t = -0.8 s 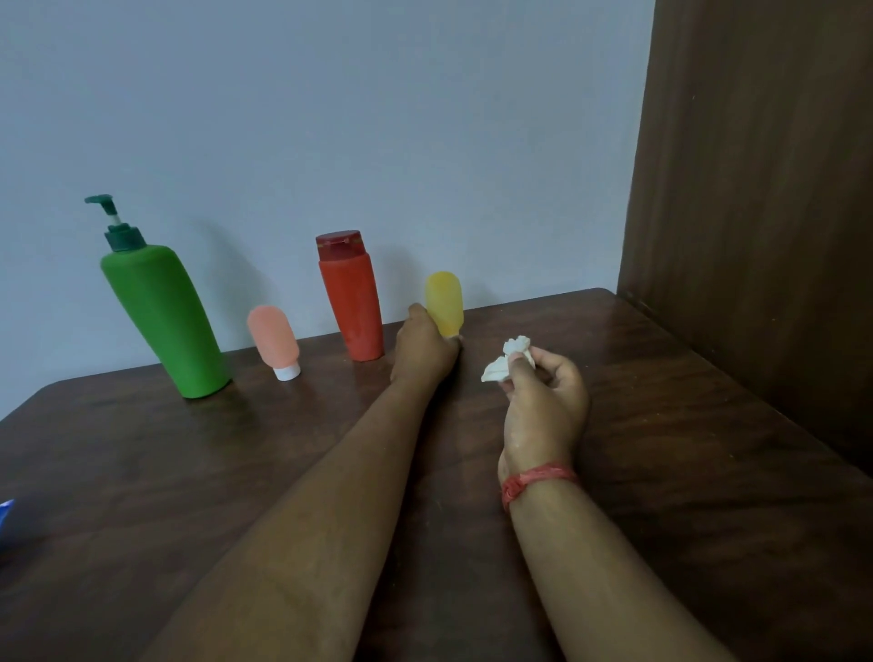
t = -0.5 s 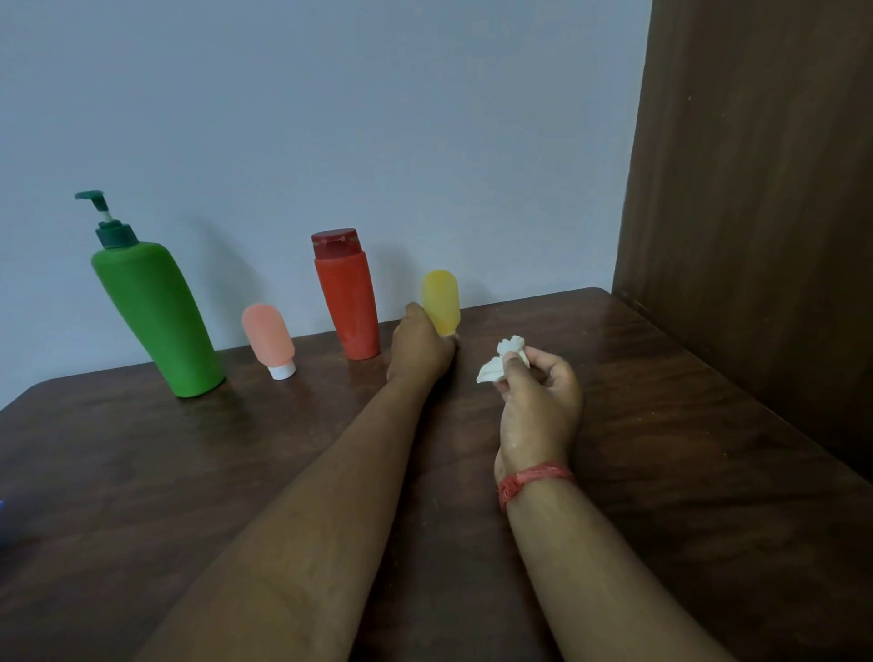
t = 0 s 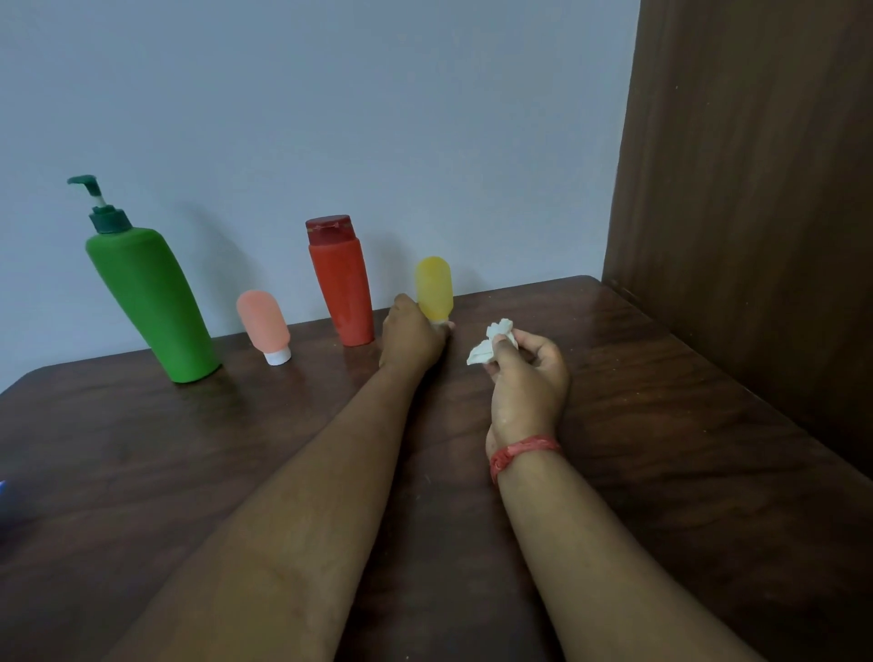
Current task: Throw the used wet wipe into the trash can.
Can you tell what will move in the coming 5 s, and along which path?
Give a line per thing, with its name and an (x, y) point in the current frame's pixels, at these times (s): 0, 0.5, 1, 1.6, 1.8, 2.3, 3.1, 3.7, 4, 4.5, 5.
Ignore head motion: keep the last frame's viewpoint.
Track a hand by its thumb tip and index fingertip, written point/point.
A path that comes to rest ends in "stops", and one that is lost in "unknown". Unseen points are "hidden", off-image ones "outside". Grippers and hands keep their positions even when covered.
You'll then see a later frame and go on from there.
white wet wipe: (492, 343) (472, 344) (301, 443) (317, 416) (320, 417) (283, 384) outside outside outside outside outside
left hand: (452, 323)/(417, 315) (406, 366)/(383, 359) (294, 465)/(290, 458) (315, 408)/(326, 407) (317, 413)/(331, 410) (275, 392)/(283, 398) outside outside outside outside outside
right hand: (499, 337)/(509, 331) (476, 338)/(484, 335) (313, 439)/(304, 428) (326, 433)/(330, 405) (328, 427)/(328, 399) (305, 398)/(293, 372) (51, 480)/(43, 450) outside outside outside outside

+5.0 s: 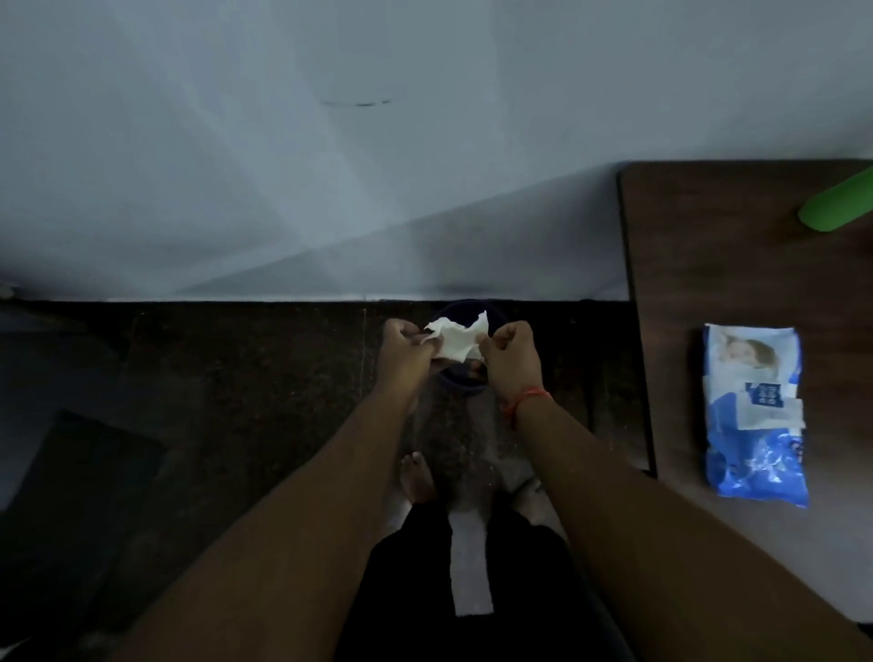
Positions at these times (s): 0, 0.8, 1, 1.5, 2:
left hand: (435, 339)/(418, 331) (447, 357)/(446, 337) (450, 357)/(450, 337) (455, 357)/(449, 340) (445, 349)/(426, 321)
right hand: (486, 340)/(496, 342) (469, 362)/(477, 335) (473, 362)/(480, 335) (472, 357)/(477, 337) (461, 358)/(477, 329)

